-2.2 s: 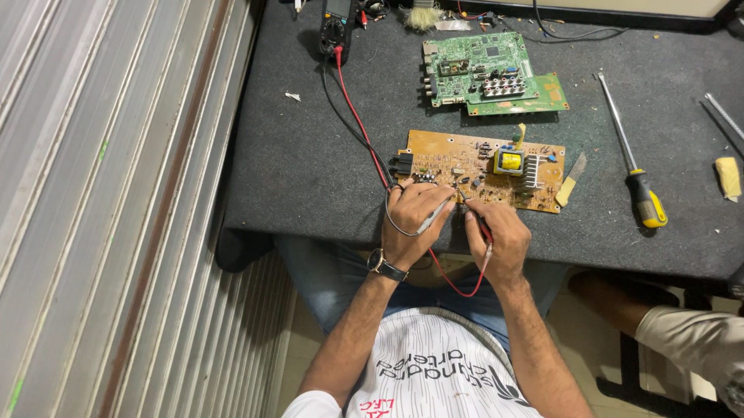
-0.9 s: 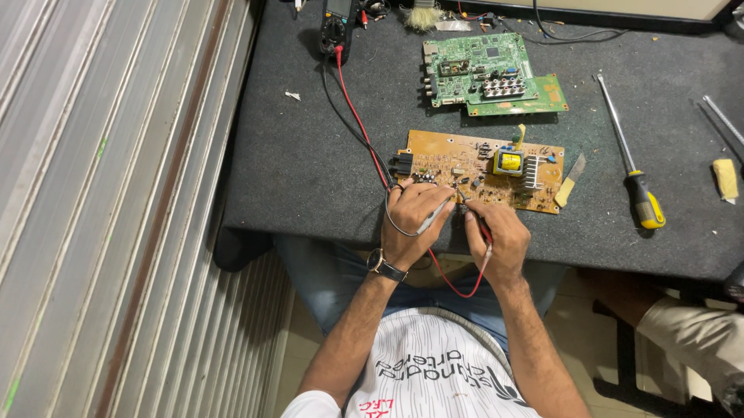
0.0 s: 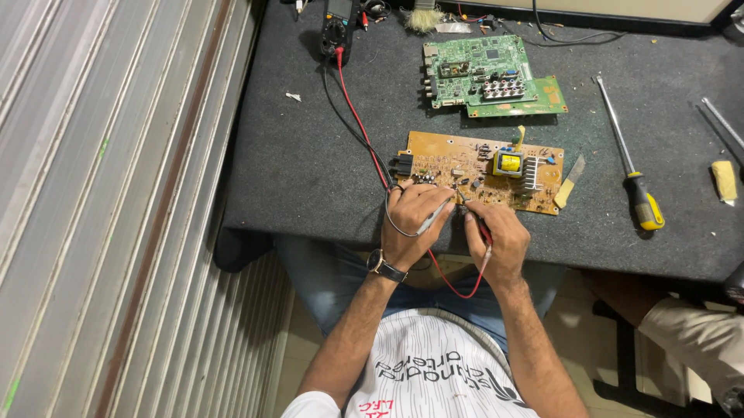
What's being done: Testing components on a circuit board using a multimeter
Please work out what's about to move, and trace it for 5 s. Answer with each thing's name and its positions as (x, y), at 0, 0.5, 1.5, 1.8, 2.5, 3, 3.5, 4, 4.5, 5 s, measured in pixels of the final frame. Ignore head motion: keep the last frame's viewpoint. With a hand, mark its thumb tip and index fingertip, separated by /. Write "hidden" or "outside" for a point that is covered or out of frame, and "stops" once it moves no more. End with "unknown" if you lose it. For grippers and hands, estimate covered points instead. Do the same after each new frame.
grey multimeter probe with black lead: (432, 217) (432, 218) (432, 217) (432, 217) (432, 219) (433, 219) (433, 219) (368, 233) (363, 224) (364, 226)
red multimeter probe with red lead: (481, 226) (481, 227) (481, 227) (482, 226) (482, 228) (482, 227) (482, 227) (544, 239) (548, 238) (550, 239)
left hand: (454, 204)/(455, 191) (455, 205)/(455, 192) (453, 203)/(455, 191) (453, 204)/(455, 192) (453, 204)/(455, 193) (453, 204)/(455, 194) (453, 205)/(455, 194) (396, 213)/(394, 197) (380, 203)/(379, 195) (378, 203)/(380, 193)
right hand: (469, 214)/(464, 203) (467, 215)/(464, 206) (468, 214)/(463, 205) (467, 214)/(463, 206) (468, 215)/(464, 205) (467, 214)/(463, 205) (468, 214)/(463, 205) (534, 217)/(537, 208) (542, 225)/(548, 209) (544, 230)/(552, 208)

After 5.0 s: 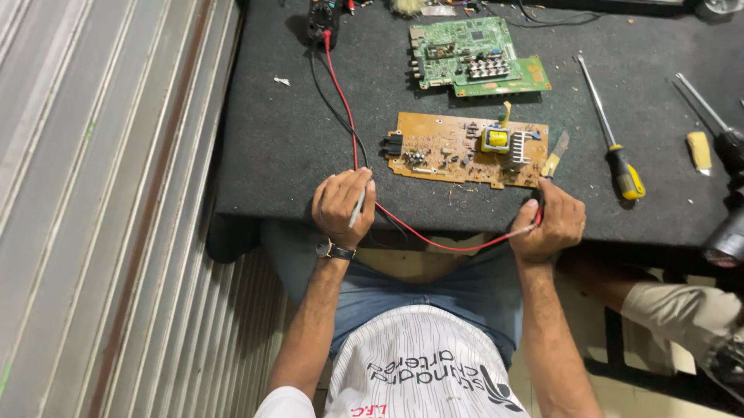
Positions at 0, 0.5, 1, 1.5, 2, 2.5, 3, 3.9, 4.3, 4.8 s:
grey multimeter probe with black lead: (358, 204) (359, 202) (360, 198) (361, 196) (360, 195) (357, 203) (360, 205) (414, 190) stops
red multimeter probe with red lead: (539, 209) (541, 207) (542, 207) (542, 205) (542, 205) (538, 210) (537, 215) (487, 203) (480, 203) (476, 201)
left hand: (371, 181)/(372, 171) (372, 180)/(372, 173) (372, 181)/(373, 173) (372, 178)/(373, 171) (373, 179)/(372, 171) (371, 184)/(368, 174) (375, 183)/(373, 171) (440, 180)/(438, 167) stops
right hand: (533, 201)/(540, 179) (534, 200)/(543, 179) (534, 200)/(544, 179) (532, 199)/(541, 179) (534, 199)/(541, 179) (531, 200)/(539, 179) (528, 204)/(540, 184) (471, 190)/(465, 178) (464, 193)/(458, 182) (462, 192)/(457, 182)

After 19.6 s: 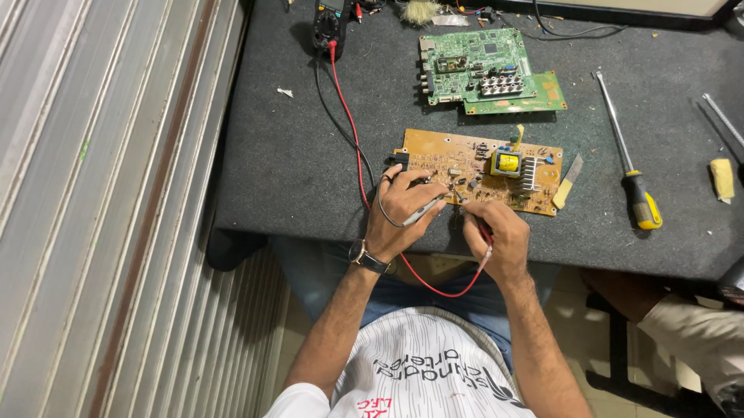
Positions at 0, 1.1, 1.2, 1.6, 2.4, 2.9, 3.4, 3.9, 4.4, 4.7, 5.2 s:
grey multimeter probe with black lead: (424, 209) (423, 210) (424, 210) (424, 210) (378, 200) (399, 174) (412, 154) stops
red multimeter probe with red lead: (481, 226) (480, 228) (480, 228) (479, 228) (489, 226) (506, 206) (487, 195) stops
left hand: (445, 201)/(447, 192) (445, 202)/(447, 193) (445, 201)/(447, 192) (444, 202)/(446, 192) (407, 184)/(410, 175) (431, 169)/(433, 164) (441, 154)/(444, 149) (443, 160)/(440, 156) stops
right hand: (470, 217)/(465, 209) (466, 218)/(461, 211) (465, 218)/(461, 211) (466, 218)/(461, 211) (474, 217)/(472, 202) (486, 195)/(480, 186) (467, 184)/(464, 178) stops

